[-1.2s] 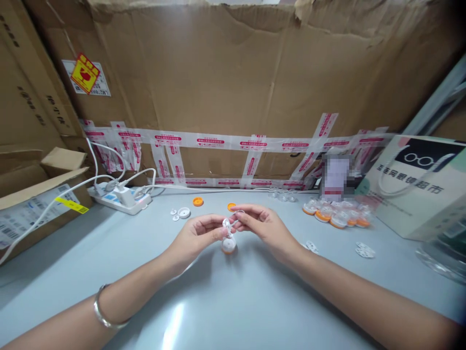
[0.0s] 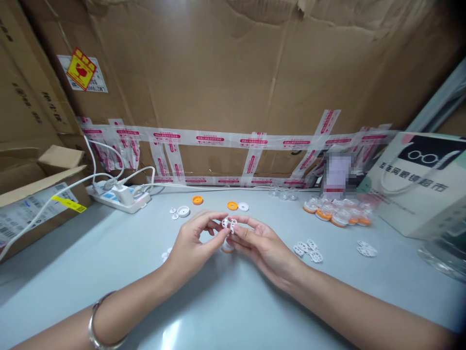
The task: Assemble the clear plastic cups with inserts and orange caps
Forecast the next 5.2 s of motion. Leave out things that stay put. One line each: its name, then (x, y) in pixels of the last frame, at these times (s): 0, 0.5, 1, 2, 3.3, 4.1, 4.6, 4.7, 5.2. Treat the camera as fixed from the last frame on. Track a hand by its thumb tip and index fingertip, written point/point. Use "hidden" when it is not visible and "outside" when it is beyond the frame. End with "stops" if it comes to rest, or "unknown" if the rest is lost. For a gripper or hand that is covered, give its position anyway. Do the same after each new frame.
white plastic basket insert: (227, 225) (232, 228) (230, 232) (231, 236) (230, 233) (231, 231) (231, 233) (230, 233) (228, 236)
white perforated plastic flap: (232, 225) (234, 226) (233, 230) hidden (231, 230) (232, 229) (231, 230) (230, 230) (227, 233)
left hand: (226, 229)/(230, 216) (230, 236)/(238, 222) (227, 239)/(241, 223) (230, 240)/(237, 230) (232, 239)/(235, 222) stops
right hand: (235, 225)/(230, 218) (234, 226)/(229, 221) (235, 229)/(228, 224) (234, 232)/(229, 228) (235, 226)/(224, 223) (236, 227)/(230, 224) (237, 227)/(231, 231) (236, 227)/(231, 232) (231, 229)/(226, 229)

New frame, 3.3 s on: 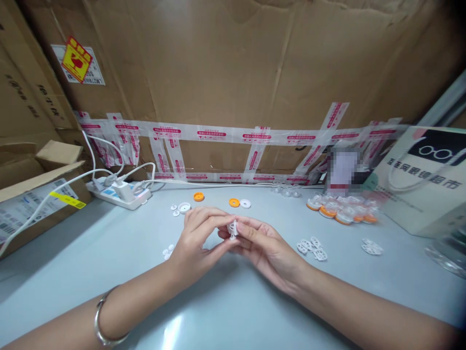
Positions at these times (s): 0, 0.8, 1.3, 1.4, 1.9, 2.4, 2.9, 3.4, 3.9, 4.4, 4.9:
right hand: (239, 224)/(227, 220) (240, 225)/(232, 221) (240, 224)/(234, 229) (239, 224)/(234, 230) (234, 227)/(228, 227) (236, 226)/(225, 223) (236, 225)/(227, 224) (242, 220)/(229, 219) (241, 223)/(229, 220) (234, 232)/(237, 222) (233, 233)/(236, 218)

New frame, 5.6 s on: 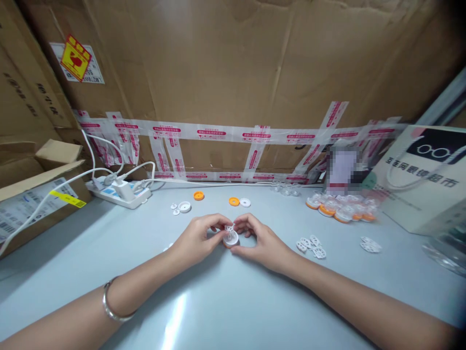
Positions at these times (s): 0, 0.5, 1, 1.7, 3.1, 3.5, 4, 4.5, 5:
white plastic basket insert: (230, 232) (232, 232) (233, 231) (232, 232) (237, 222) (237, 226) (235, 223) (224, 205) (225, 209)
white perforated plastic flap: (230, 230) hidden hidden (232, 230) (237, 221) (237, 225) (235, 222) (224, 204) (225, 208)
orange and white cap: (231, 240) (231, 239) (232, 238) (232, 240) (232, 233) (233, 237) (230, 234) (224, 218) (226, 222)
clear plastic cup: (287, 191) (287, 191) (287, 191) hidden (239, 220) (237, 229) (237, 224) (221, 203) (220, 209)
left hand: (227, 232)/(234, 228) (230, 236)/(233, 239) (231, 234)/(234, 236) (230, 239)/(233, 225) (240, 239)/(242, 226) (238, 242)/(242, 240) (238, 238)/(239, 234) (230, 217)/(231, 211) (233, 221)/(237, 218)

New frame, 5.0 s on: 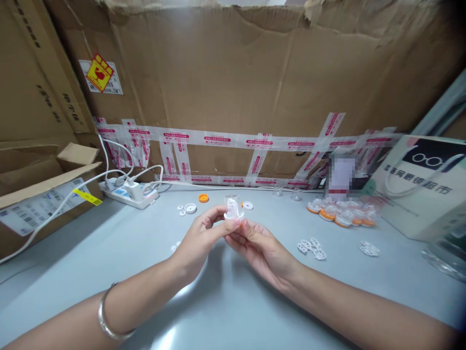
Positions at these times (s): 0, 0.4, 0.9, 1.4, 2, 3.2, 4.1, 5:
white plastic basket insert: (232, 208) (232, 206) (233, 210) (232, 211) (231, 210) hidden hidden (248, 221)
orange and white cap: (234, 219) (234, 217) (235, 221) (234, 223) (233, 222) (303, 203) (293, 207) (238, 226)
clear plastic cup: (232, 204) (232, 203) (233, 206) (232, 206) (230, 205) (306, 196) (296, 201) (252, 220)
left hand: (240, 219)/(243, 217) (240, 220)/(247, 217) (239, 222)/(240, 217) (243, 227)/(242, 221) (241, 223)/(240, 219) (211, 199)/(210, 196) (215, 207)/(215, 205) (239, 235)/(246, 221)
right hand: (241, 220)/(229, 222) (239, 222)/(232, 219) (239, 227)/(239, 220) (240, 229)/(235, 220) (239, 226)/(235, 223) (302, 205)/(305, 196) (289, 211)/(290, 208) (247, 222)/(247, 229)

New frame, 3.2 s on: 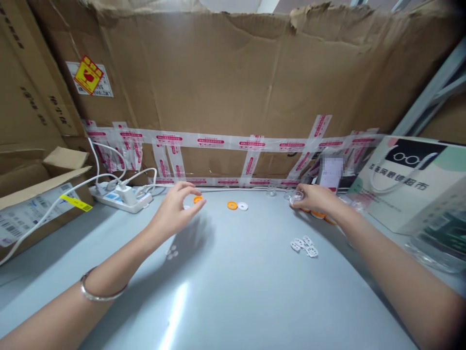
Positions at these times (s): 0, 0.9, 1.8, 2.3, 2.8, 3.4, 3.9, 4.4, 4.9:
orange and white cap: (295, 202) (286, 207) (230, 226) (230, 226) (225, 222) (292, 205) (296, 206) hidden hidden
clear plastic cup: (298, 195) (288, 201) (244, 220) (241, 221) (239, 217) (294, 198) hidden hidden hidden
left hand: (205, 201)/(203, 198) (209, 209)/(209, 207) (232, 237)/(239, 222) (230, 236)/(238, 221) (232, 231)/(227, 218) (227, 227)/(227, 219) (200, 204)/(203, 203) (166, 215)/(169, 216) (174, 211)/(178, 213)
right hand: (294, 204)/(297, 196) (282, 211)/(282, 207) (240, 222)/(240, 229) (239, 217)/(247, 236) (228, 227)/(229, 217) (291, 208)/(287, 199) (297, 205)/(295, 201) (263, 201)/(264, 201) (257, 206)/(258, 207)

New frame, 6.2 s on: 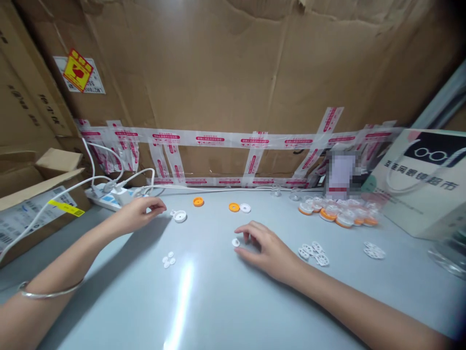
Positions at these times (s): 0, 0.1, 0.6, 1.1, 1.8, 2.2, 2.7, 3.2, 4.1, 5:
white round lid with center hole: (245, 208) (245, 208) (245, 208) (245, 208) (245, 209) (241, 241) (243, 244) (242, 244) (242, 246) (236, 242)
left hand: (165, 209)/(164, 213) (161, 213)/(161, 216) (160, 217)/(159, 220) (176, 211)/(180, 205) (181, 220)/(186, 208) (181, 220)/(187, 208) (178, 216)/(183, 205) (136, 232)/(140, 234) (190, 246)/(194, 251) (232, 239)/(235, 243)
right hand: (240, 248)/(236, 237) (238, 250)/(234, 242) (246, 247)/(241, 248) (248, 246)/(242, 239) (245, 213)/(246, 207) (245, 249)/(241, 237) (245, 251)/(243, 242) (245, 251)/(243, 243) (249, 255)/(244, 239) (233, 250)/(232, 237)

